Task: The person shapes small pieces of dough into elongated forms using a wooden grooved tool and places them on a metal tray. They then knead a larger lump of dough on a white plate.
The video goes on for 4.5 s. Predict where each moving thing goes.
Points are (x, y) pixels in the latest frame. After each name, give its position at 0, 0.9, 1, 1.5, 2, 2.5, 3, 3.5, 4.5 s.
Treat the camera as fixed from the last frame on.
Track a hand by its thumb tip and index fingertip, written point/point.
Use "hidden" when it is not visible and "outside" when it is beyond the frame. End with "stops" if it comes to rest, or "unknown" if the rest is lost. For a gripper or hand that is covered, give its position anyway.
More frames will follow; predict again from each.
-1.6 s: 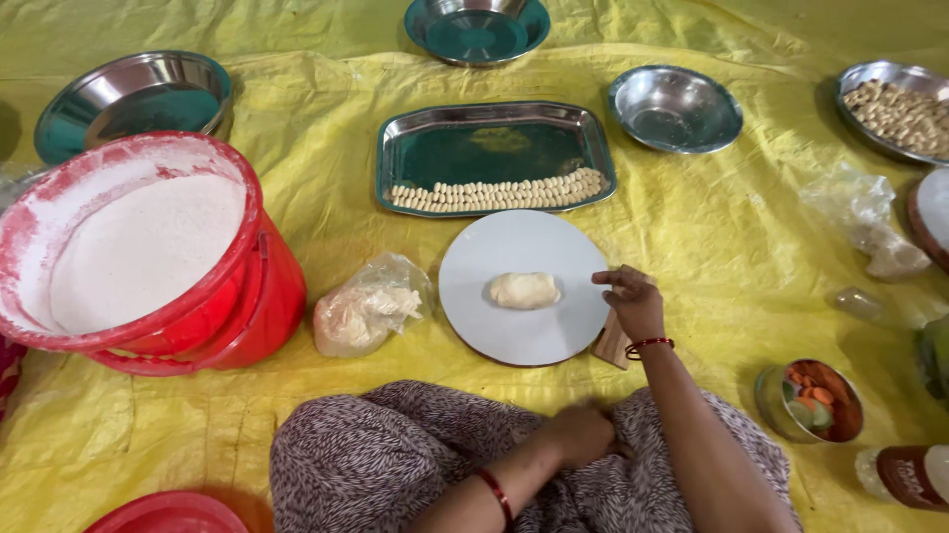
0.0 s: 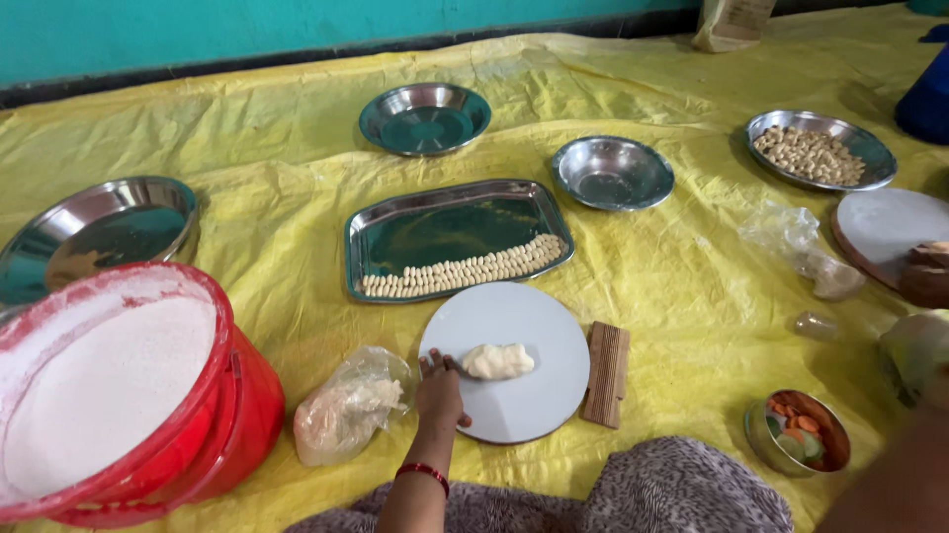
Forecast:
lump of pale dough: (497, 361) (497, 361) (497, 361) (497, 361) (473, 317) (516, 366) (486, 336) stops
left hand: (457, 428)/(442, 357) (460, 429)/(440, 356) (461, 429)/(441, 355) (465, 432)/(445, 357) (464, 427)/(446, 353) (466, 429)/(446, 355) (464, 425)/(447, 356) (462, 415)/(444, 353) (456, 401)/(446, 363)

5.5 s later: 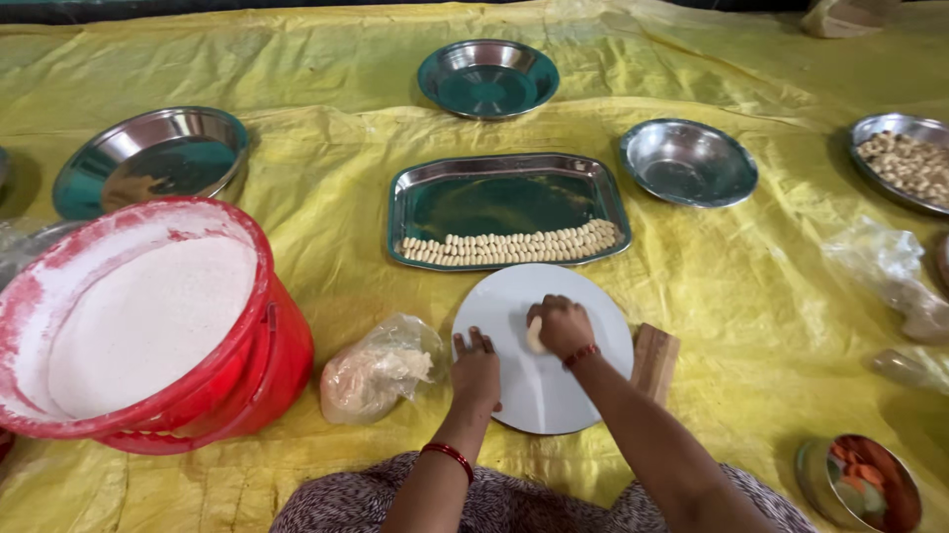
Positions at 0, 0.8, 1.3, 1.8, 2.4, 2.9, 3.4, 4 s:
lump of pale dough: (538, 333) (544, 340) (525, 313) (546, 360) (531, 309) (542, 340) (527, 329) (535, 332)
right hand: (545, 327)/(532, 327) (565, 358)/(549, 311) (534, 299)/(531, 298) (555, 381)/(538, 346) (490, 300)/(514, 302) (510, 374)/(518, 325) (513, 335)/(508, 323) (509, 345)/(506, 318)

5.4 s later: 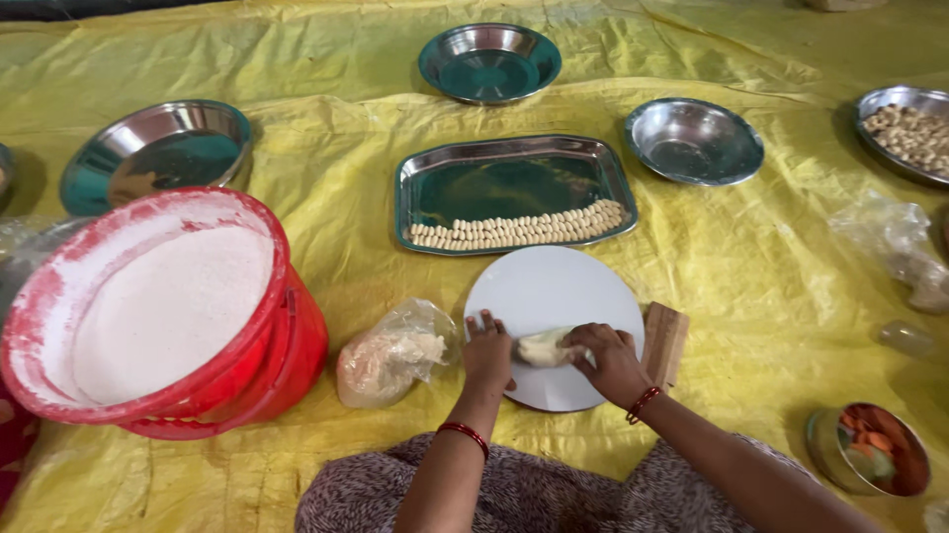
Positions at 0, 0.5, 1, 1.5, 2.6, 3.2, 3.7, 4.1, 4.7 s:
lump of pale dough: (549, 348) (534, 310) (558, 309) stops
left hand: (505, 388)/(493, 317) (502, 387)/(493, 316) (511, 422)/(505, 370) (519, 516)/(490, 504) outside outside outside outside (574, 530)/(566, 524)
right hand: (564, 364)/(562, 337) (527, 326)/(527, 304) (692, 367)/(699, 328) (940, 518)/(938, 518) outside outside outside outside outside

